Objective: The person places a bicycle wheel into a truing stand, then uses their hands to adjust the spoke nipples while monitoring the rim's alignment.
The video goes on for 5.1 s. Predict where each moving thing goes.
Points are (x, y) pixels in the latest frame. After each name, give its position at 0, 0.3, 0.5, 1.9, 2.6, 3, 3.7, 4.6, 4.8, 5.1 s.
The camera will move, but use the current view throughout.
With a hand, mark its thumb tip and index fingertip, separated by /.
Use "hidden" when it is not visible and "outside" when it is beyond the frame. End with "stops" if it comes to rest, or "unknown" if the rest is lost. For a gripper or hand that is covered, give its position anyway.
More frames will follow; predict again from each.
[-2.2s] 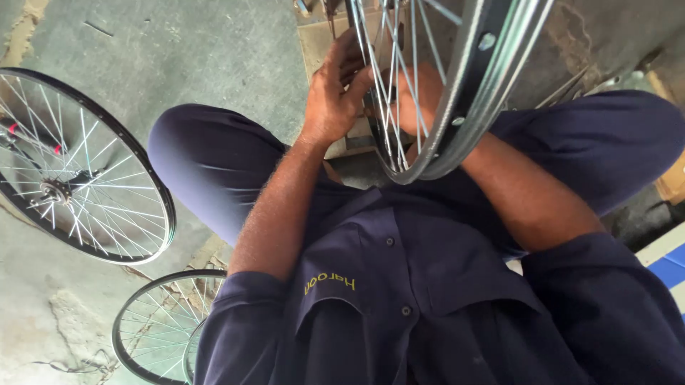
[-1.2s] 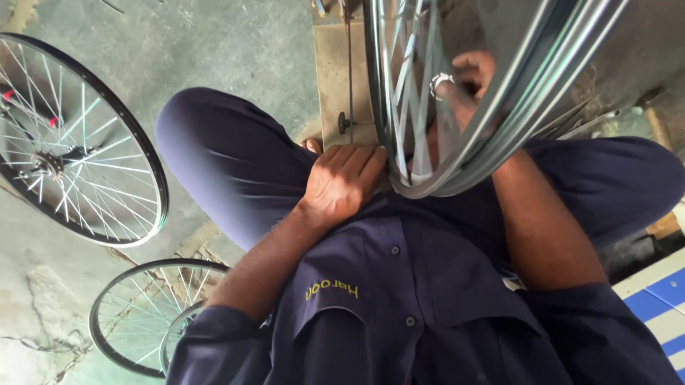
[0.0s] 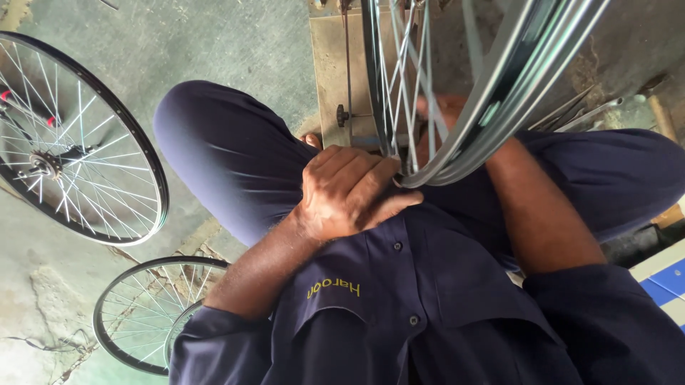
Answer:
black-rimmed spoked bicycle wheel: (471, 75) (473, 74) (471, 73) (487, 35) (496, 32) (505, 22) (465, 47) (489, 40) (492, 33) (483, 34)
round silver spoke wrench: hidden hidden (424, 120) (420, 112) (412, 114) (416, 107) (418, 137) (420, 130) (420, 117) (426, 140)
left hand: (418, 199)/(392, 162) (412, 194)/(389, 164) (411, 194)/(389, 163) (410, 95)/(383, 39) (416, 90)/(404, 68) (429, 113)/(406, 62) (407, 143)/(437, 106) (427, 129)/(417, 107) (434, 119)/(410, 79) (425, 148)/(435, 109)
right hand: (419, 103)/(422, 108) (420, 101)/(420, 114) (424, 92)/(421, 113) (429, 119)/(424, 104) (421, 132)/(418, 103) (418, 154)/(428, 135) (426, 173)/(433, 156) (416, 162)/(426, 149) (415, 161)/(427, 151) (422, 178)/(434, 168)

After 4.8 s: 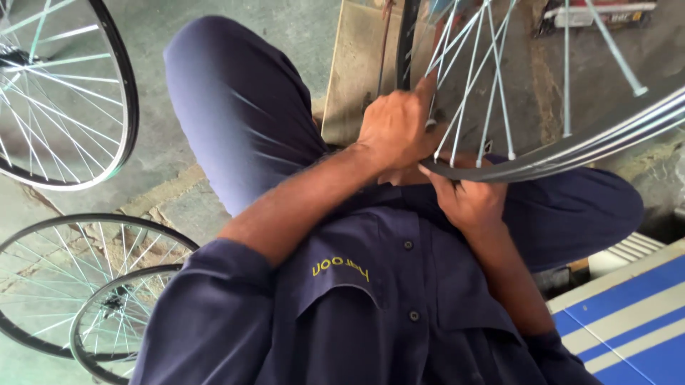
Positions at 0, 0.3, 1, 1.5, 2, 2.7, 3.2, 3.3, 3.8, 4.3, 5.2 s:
black-rimmed spoked bicycle wheel: (533, 70) (545, 64) (558, 73) (545, 76) (541, 82) (540, 80) (539, 80) (540, 80) (542, 76) (547, 72) (538, 87)
round silver spoke wrench: (431, 125) (442, 145) (442, 140) (427, 120) (431, 128) (419, 132) (428, 132) (430, 133) (433, 142) (421, 117) (425, 119)
left hand: (445, 131)/(433, 88) (445, 150)/(455, 120) (442, 150)/(447, 127) (434, 137)/(429, 107) (434, 142)/(441, 115) (418, 130)/(433, 114) (416, 131)/(429, 112) (418, 136)/(432, 114) (444, 141)/(446, 110) (424, 129)/(421, 100) (432, 69)/(430, 11)
right hand: (424, 161)/(438, 156) (441, 175)/(454, 169) (440, 175)/(456, 169) (447, 178)/(466, 165) (435, 176)/(447, 164) (431, 172)/(443, 161) (431, 172)/(442, 159) (431, 171)/(444, 159) (441, 176)/(456, 162) (450, 134)/(444, 117) (432, 129)/(429, 108)

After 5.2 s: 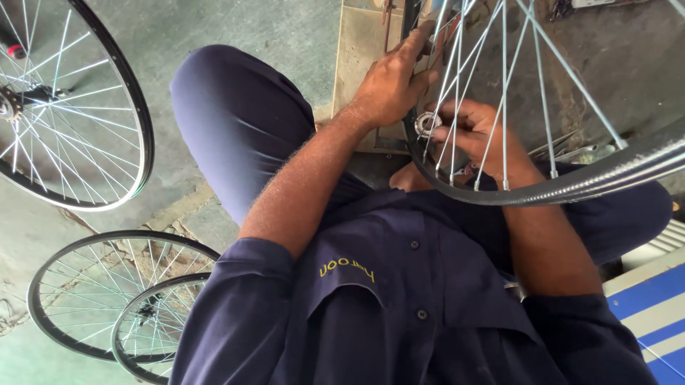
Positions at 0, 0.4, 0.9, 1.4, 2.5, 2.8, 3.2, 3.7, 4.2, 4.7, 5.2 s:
black-rimmed spoked bicycle wheel: (541, 83) (535, 81) (541, 76) (543, 73) (543, 70) (541, 71) (540, 74) (535, 74) (502, 88) (532, 85) (538, 76)
round silver spoke wrench: (427, 125) (432, 140) (426, 131) (432, 138) (424, 111) (428, 127) (434, 153) (418, 86) (453, 84) (456, 86) (428, 108)
left hand: (430, 75)/(423, 19) (438, 82)/(430, 26) (436, 78)/(429, 23) (440, 84)/(434, 26) (440, 82)/(431, 29) (441, 83)/(431, 29) (451, 110)/(439, 58) (456, 127)/(446, 99) (400, 157)/(408, 138) (408, 161)/(419, 139) (431, 77)/(434, 62)
right hand: (435, 135)/(431, 114) (443, 149)/(424, 126) (418, 134)/(425, 122) (442, 147)/(426, 122) (422, 116)/(423, 92) (404, 107)/(416, 66) (447, 153)/(422, 116) (415, 103)/(416, 89) (460, 79)/(465, 72) (453, 93)/(456, 77) (426, 120)/(432, 99)

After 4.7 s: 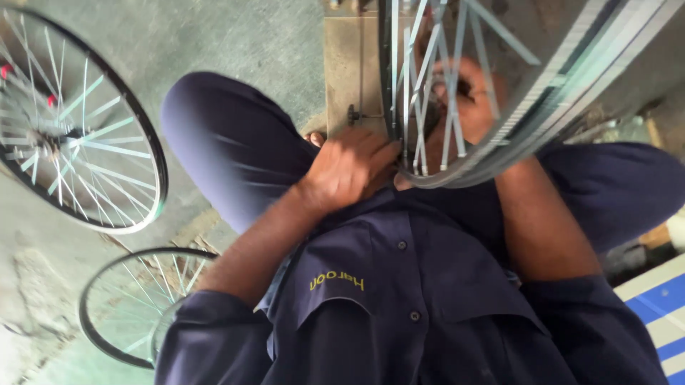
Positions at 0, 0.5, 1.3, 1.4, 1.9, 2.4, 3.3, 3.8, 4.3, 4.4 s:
black-rimmed spoked bicycle wheel: (503, 75) (519, 62) (526, 37) (524, 41) (522, 35) (525, 41) (515, 46) stops
round silver spoke wrench: (441, 81) (414, 107) (407, 99) (403, 102) (404, 102) hidden hidden (412, 118) (416, 109) (413, 111)
left hand: (388, 166)/(394, 143) (410, 77)/(412, 61) (411, 109)/(403, 82) (408, 111)/(402, 86) (414, 113)/(403, 81) (421, 75)/(404, 31) (424, 90)/(412, 46) (419, 75)/(410, 44) (424, 80)/(404, 24) (423, 83)/(405, 26)
right hand: (438, 89)/(439, 72) (413, 119)/(418, 97) (420, 142)/(422, 123) (424, 128)/(426, 108) (414, 121)/(410, 83) (422, 101)/(420, 75) (402, 116)/(402, 83) (411, 125)/(408, 103) (423, 104)/(419, 95) (419, 109)/(415, 96)

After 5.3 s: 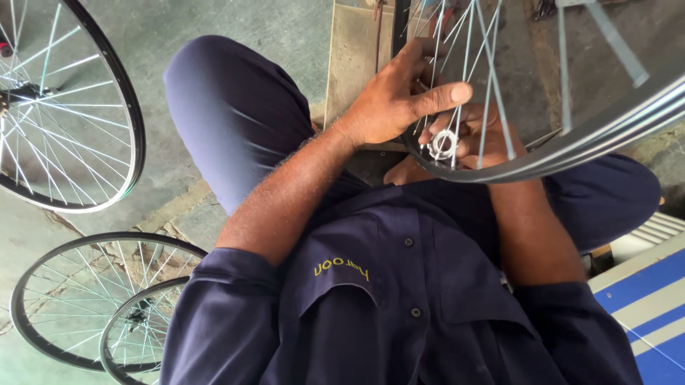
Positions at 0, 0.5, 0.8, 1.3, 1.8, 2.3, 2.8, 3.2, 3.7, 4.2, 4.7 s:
black-rimmed spoked bicycle wheel: (530, 73) (536, 75) (538, 76) (542, 79) (538, 81) (532, 81) (529, 78) (510, 88) (532, 86) (499, 97) (535, 84)
round silver spoke wrench: (442, 144) (444, 151) (440, 119) (462, 157) (442, 134) (426, 115) (420, 112) (401, 118) (452, 91) (450, 102) (431, 113)
left hand: (458, 96)/(440, 46) (461, 108)/(443, 56) (452, 108)/(436, 40) (491, 99)/(461, 47) (443, 84)/(434, 76) (431, 77)/(423, 74) (426, 123)/(420, 95) (411, 124)/(407, 89) (459, 179)/(464, 154) (402, 168)/(413, 145) (428, 178)/(429, 145)
right hand: (450, 153)/(438, 126) (463, 154)/(447, 118) (416, 160)/(424, 118) (505, 156)/(463, 128) (418, 118)/(425, 92) (427, 127)/(427, 95) (428, 128)/(434, 101) (420, 128)/(413, 101) (452, 97)/(463, 83) (450, 103)/(464, 93) (441, 120)/(444, 102)

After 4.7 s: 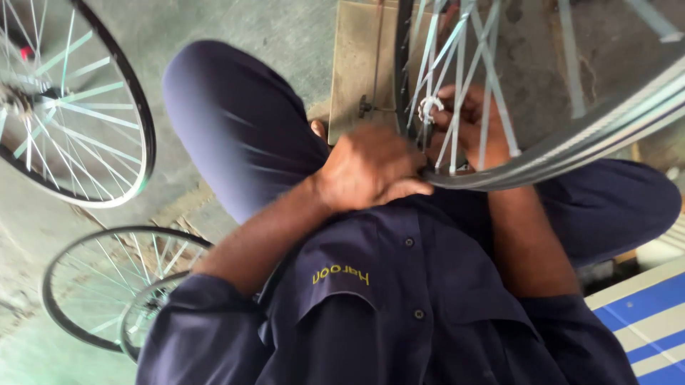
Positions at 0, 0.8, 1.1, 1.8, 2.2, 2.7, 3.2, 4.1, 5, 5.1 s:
black-rimmed spoked bicycle wheel: (530, 75) (511, 67) (513, 72) (523, 76) (519, 74) (527, 65) (528, 62) (530, 61) (536, 55) (536, 55)
round silver spoke wrench: (430, 109) (413, 120) (417, 125) (430, 138) (438, 146) (425, 125) (418, 107) (428, 98) hidden hidden
left hand: (422, 179)/(421, 145) (434, 82)/(420, 39) (432, 83)/(421, 41) (441, 87)/(430, 44) (449, 88)/(446, 41) (426, 67)/(425, 41) (424, 81)/(428, 55) (417, 62)/(401, 19) (428, 96)/(414, 55) (426, 97)/(416, 61)
right hand: (440, 116)/(444, 97) (418, 127)/(422, 112) (405, 114)/(417, 94) (398, 165)/(413, 122) (454, 150)/(433, 124) (425, 128)/(432, 116) (417, 109)/(422, 96) (435, 105)/(438, 87) (431, 120)/(444, 91) (431, 131)/(442, 105)

